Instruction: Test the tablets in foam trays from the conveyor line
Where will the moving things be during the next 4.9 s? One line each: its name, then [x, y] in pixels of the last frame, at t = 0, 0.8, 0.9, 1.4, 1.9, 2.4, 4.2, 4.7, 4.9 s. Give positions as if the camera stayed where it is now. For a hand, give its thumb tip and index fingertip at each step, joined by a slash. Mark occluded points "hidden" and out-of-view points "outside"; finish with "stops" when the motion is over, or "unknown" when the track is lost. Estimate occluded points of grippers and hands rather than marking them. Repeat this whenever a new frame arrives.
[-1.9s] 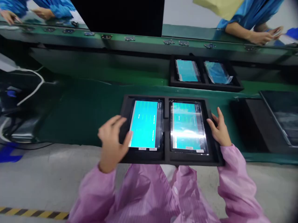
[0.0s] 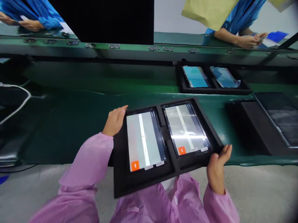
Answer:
black foam tray with two tablets: [165, 141] [161, 148] [161, 148] [161, 152] [159, 147] [159, 147] [159, 147] [160, 147] [162, 149]
black tablet with white labels: [145, 140] [159, 172] [159, 172] [157, 175] [155, 175] [156, 170] [165, 174] [160, 174] [163, 178]
black tablet with white labels: [186, 129] [154, 120] [154, 121] [157, 123] stops
left hand: [123, 111]/[127, 109] [123, 153]/[117, 140] [135, 148]/[122, 131] [144, 176]/[126, 140] [135, 152]/[124, 128] [138, 161]/[142, 151] [124, 180]/[134, 171] [133, 178]/[118, 155] [141, 191]/[120, 164]
right hand: [214, 154]/[230, 146] [185, 114]/[188, 102] [189, 122]/[191, 109] [156, 133]/[152, 122] [162, 113]/[160, 107] [159, 110]/[164, 108] [161, 112]/[163, 105] [173, 128]/[169, 122] [173, 129]/[169, 121]

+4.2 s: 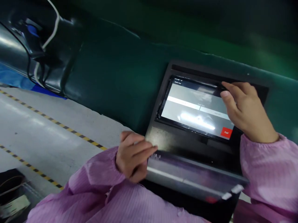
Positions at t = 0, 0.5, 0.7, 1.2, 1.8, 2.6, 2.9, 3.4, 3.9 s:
black foam tray with two tablets: [198, 144] [196, 141] [195, 144] [195, 144] [191, 148] stops
black tablet with white labels: [193, 177] [186, 172] [185, 173] [185, 171] [183, 172] stops
left hand: [144, 158]/[156, 150] [152, 156]/[143, 127] [156, 168]/[142, 137] [151, 173]/[144, 141] [149, 184]/[135, 144] [131, 163]/[140, 161] [133, 164]/[141, 161] [150, 176]/[157, 165] [181, 202]/[185, 169]
right hand: [224, 94]/[225, 81] [229, 127]/[223, 114] [228, 129]/[227, 113] [218, 213]/[200, 183] [165, 131]/[165, 111] [182, 119]/[183, 104] [179, 113]/[181, 98] [194, 118]/[191, 107] [182, 144]/[181, 123]

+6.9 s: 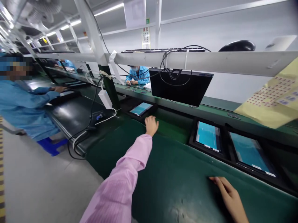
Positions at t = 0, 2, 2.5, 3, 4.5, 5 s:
black foam tray with one tablet: [136, 108] outside outside outside outside outside
black tablet with white labels: [141, 109] [215, 195] [208, 187] [195, 193] [213, 210] [210, 210]
left hand: [158, 122]/[156, 118] outside [186, 179]/[184, 165] [174, 171]/[172, 151] [175, 175]/[183, 172] [175, 171]/[184, 173]
right hand: [215, 179]/[210, 180] outside outside/[281, 212] [236, 219]/[256, 201] outside outside/[171, 213]

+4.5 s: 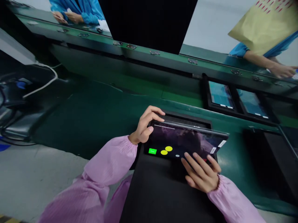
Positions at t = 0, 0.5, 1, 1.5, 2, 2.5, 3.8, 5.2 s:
black tablet with white labels: [185, 141] [185, 142] [183, 142] [180, 138] [182, 141] [181, 139] stops
left hand: [154, 128]/[163, 123] [154, 124]/[164, 124] [153, 121]/[162, 122] [154, 114]/[160, 112] [154, 117]/[161, 119] [153, 115]/[161, 117] [154, 112]/[160, 111] [155, 113]/[159, 111]
right hand: [190, 179]/[181, 164] [159, 176]/[155, 156] [192, 178]/[182, 163] [195, 184]/[185, 162] [195, 185]/[184, 164] [191, 183]/[181, 163] [182, 174]/[179, 156] [192, 163]/[188, 145]

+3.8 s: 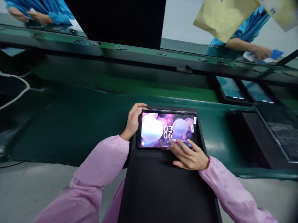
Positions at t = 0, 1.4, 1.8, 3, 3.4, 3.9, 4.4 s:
left hand: [140, 109]/[146, 107] [141, 109]/[145, 107] [140, 108]/[144, 106] [141, 104]/[147, 107] [143, 105]/[148, 109] [147, 110]/[153, 113] [140, 110]/[147, 109]
right hand: [172, 162]/[169, 147] [180, 150]/[174, 135] [186, 153]/[178, 137] [201, 127]/[203, 114] [198, 124]/[199, 114] [185, 139]/[182, 128] [200, 139]/[192, 130]

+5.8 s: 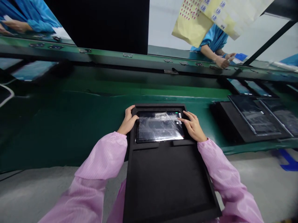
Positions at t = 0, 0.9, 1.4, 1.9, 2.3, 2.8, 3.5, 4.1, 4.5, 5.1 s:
left hand: [137, 117]/[134, 106] [136, 117]/[134, 107] [148, 122]/[137, 106] [137, 117]/[133, 107] stops
right hand: [184, 122]/[177, 119] [158, 129]/[155, 122] [182, 120]/[179, 117] [183, 120]/[179, 117] [183, 120]/[179, 117] [177, 123]/[174, 119] [169, 122]/[164, 117] [181, 128]/[174, 127] [172, 125]/[166, 124] [171, 121]/[164, 120]

